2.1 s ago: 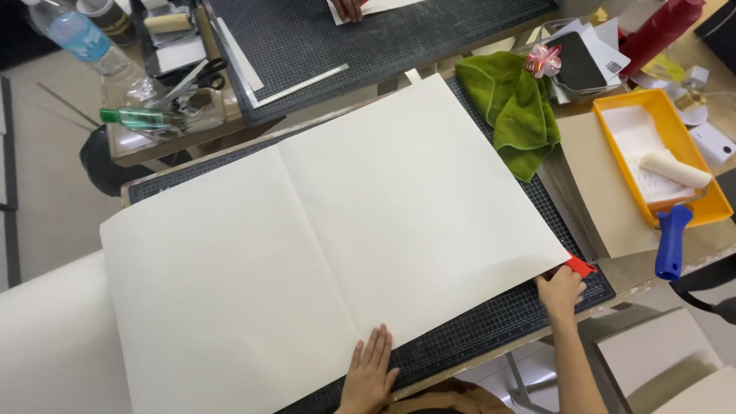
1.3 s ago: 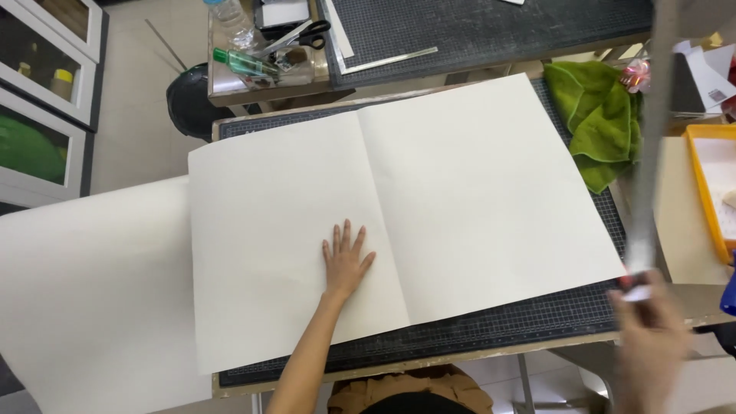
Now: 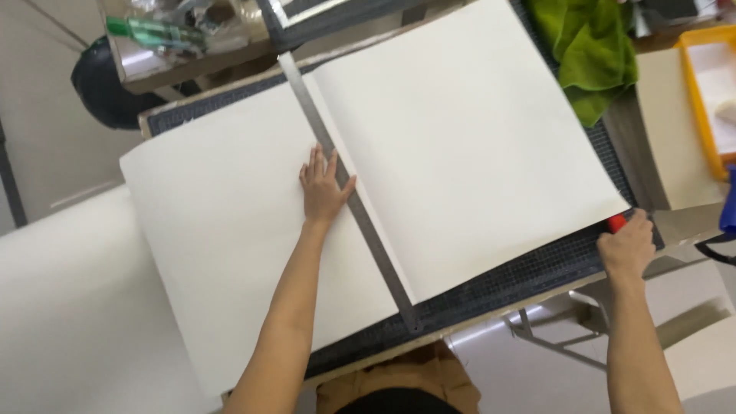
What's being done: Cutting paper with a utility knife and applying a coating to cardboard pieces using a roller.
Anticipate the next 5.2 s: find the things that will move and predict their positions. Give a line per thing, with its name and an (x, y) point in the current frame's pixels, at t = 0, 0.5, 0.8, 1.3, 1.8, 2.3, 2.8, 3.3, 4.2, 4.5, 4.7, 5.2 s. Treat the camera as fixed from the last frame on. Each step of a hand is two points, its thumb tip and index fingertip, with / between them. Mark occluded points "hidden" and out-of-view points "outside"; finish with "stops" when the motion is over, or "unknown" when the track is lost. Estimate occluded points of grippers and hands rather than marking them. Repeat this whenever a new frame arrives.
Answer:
long steel ruler: (350, 193) (353, 185) (353, 185) (358, 185) (360, 186) (360, 186) (361, 186) (361, 186) (356, 174) stops
red utility knife: (618, 224) (426, 314) (421, 313) (419, 312) (419, 313) (419, 312) (420, 312) (419, 313) (418, 310) (421, 314) stops
left hand: (354, 175)/(335, 152) (358, 199)/(331, 147) (354, 213)/(328, 149) stops
right hand: (611, 237)/(637, 214) (428, 338)/(428, 306) (427, 338)/(425, 307) (426, 338)/(425, 309) (427, 340)/(423, 310) (428, 340)/(424, 309) (428, 340)/(424, 310) (430, 342)/(423, 310) (433, 343)/(419, 305) (435, 345)/(419, 306) stops

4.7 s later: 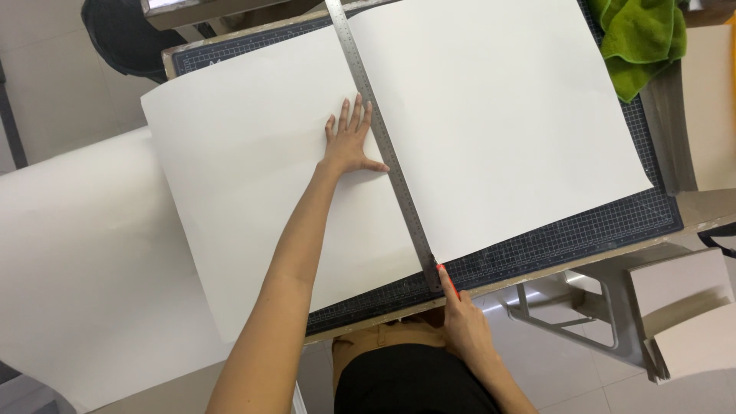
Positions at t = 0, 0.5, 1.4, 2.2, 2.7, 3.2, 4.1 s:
left hand: (389, 172)/(369, 104) (388, 173)/(384, 115) (388, 174)/(382, 115) (389, 174)/(383, 114) (389, 174)/(384, 114) (389, 173)/(383, 114) (391, 177)/(367, 104)

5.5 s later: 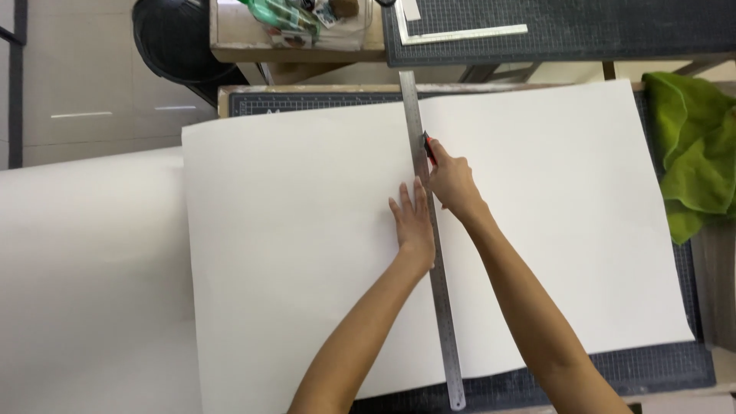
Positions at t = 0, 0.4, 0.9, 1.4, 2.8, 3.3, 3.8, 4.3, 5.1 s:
long steel ruler: (432, 239) (432, 234) (436, 242) (460, 238) (460, 238) (460, 238) (460, 238) (543, 249) (658, 265)
red utility knife: (430, 148) (445, 243) (469, 382) (573, 367) outside outside outside outside (699, 305)
white paper half sheet: hidden hidden hidden hidden (693, 349) outside outside outside outside
left hand: (420, 252)/(424, 194) (420, 233)/(426, 194) (427, 266)/(424, 190) (405, 276)/(381, 223) unknown
right hand: (435, 165)/(428, 141) (453, 265)/(445, 235) outside/(472, 379) (560, 358)/(567, 367) outside outside outside outside (691, 327)/(713, 315)

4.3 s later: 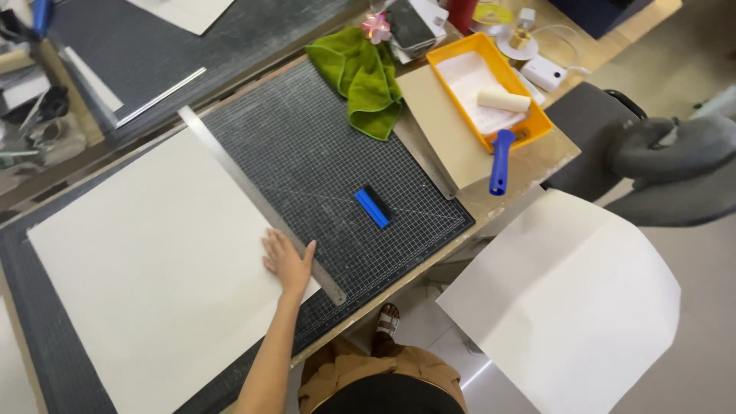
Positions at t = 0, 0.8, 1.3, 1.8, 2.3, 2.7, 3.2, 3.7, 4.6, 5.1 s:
long steel ruler: (262, 205) (370, 170) stops
red utility knife: (525, 358) (424, 175) (430, 185) stops
large white paper sheet: (167, 270) (167, 270) (172, 272) (214, 287) stops
white paper half sheet: (563, 299) (540, 271) (540, 271) (578, 286) (593, 264) (630, 281) (649, 299) (657, 296) (669, 295) (691, 283)
stack of cardboard pieces: hidden hidden hidden hidden hidden (561, 327) (545, 325) (546, 324) (565, 319) (596, 311)
left hand: (315, 241)/(277, 229) (388, 233)/(380, 210) (190, 365)/(148, 377) (400, 319)/(415, 301) (407, 346)/(422, 339) (492, 319)/(491, 308) (503, 293)/(497, 270) (497, 283)/(487, 276) (537, 308)/(530, 307) (540, 309)/(529, 296)
right hand: (573, 382)/(594, 383) (426, 193)/(425, 176) (474, 265)/(491, 255) (507, 363)/(497, 319) (591, 339)/(599, 326) (598, 327)/(594, 323) (546, 329)/(590, 321) (545, 327)/(593, 323) (556, 314)/(597, 325) (570, 328)/(624, 331)

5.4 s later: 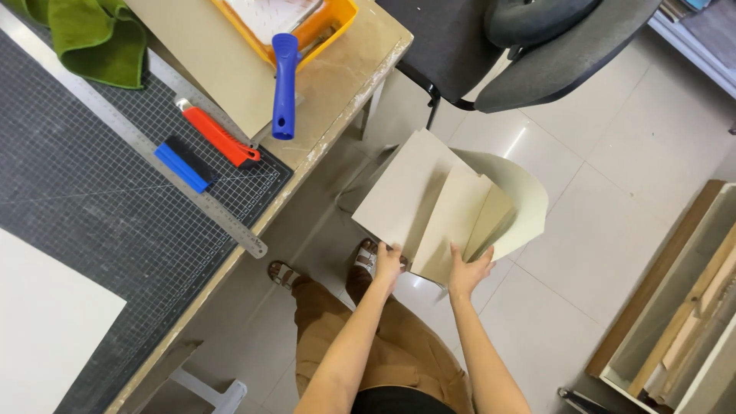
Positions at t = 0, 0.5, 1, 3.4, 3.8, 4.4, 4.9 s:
large white paper sheet: (46, 322) (46, 322) (46, 322) (46, 322) (46, 322) outside outside
white paper half sheet: (515, 205) (526, 222) (537, 216) (350, 223) (394, 245) (286, 266) (286, 266)
large brown cardboard panel: (403, 193) (402, 201) (454, 216) outside outside outside outside
stack of cardboard pieces: (460, 224) (468, 231) (491, 244) hidden hidden hidden hidden
left hand: (397, 242)/(392, 239) (422, 256)/(418, 253) (443, 275)/(435, 257) outside outside outside (8, 352)/(35, 341)
right hand: (450, 245)/(491, 245) (469, 247)/(495, 258) (501, 239)/(493, 244) (338, 275)/(330, 253) (348, 260)/(342, 244) (62, 296)/(79, 253) (123, 257)/(135, 254)

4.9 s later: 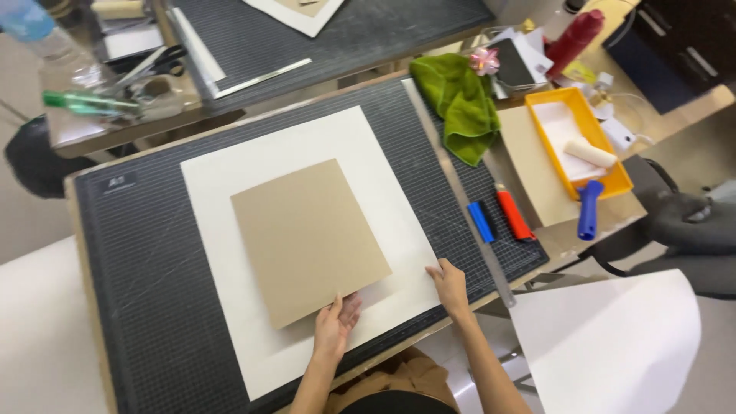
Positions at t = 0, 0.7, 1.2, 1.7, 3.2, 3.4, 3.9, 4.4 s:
large brown cardboard panel: (311, 239) (320, 230) (321, 233) (321, 233) (321, 233) (321, 233) (315, 235) (326, 233)
narrow brown cardboard strip: hidden hidden (538, 152) (424, 193) (295, 259) (231, 278) (239, 266) (242, 261)
narrow brown cardboard strip: hidden hidden (549, 147) (457, 177) (328, 227) (370, 221) (403, 191) (403, 191)
left hand: (338, 295)/(348, 295) (301, 307)/(303, 302) (337, 293)/(340, 286) (457, 267)/(405, 223) (315, 300)/(289, 298) (246, 327)/(215, 315) (246, 318)/(220, 303) (242, 313)/(216, 297)
right hand: (427, 266)/(433, 269) (527, 204)/(562, 192) (554, 192)/(556, 190) (470, 281)/(436, 275) (377, 263)/(396, 228) (417, 242)/(435, 210) (361, 244)/(371, 218) (371, 230)/(383, 219)

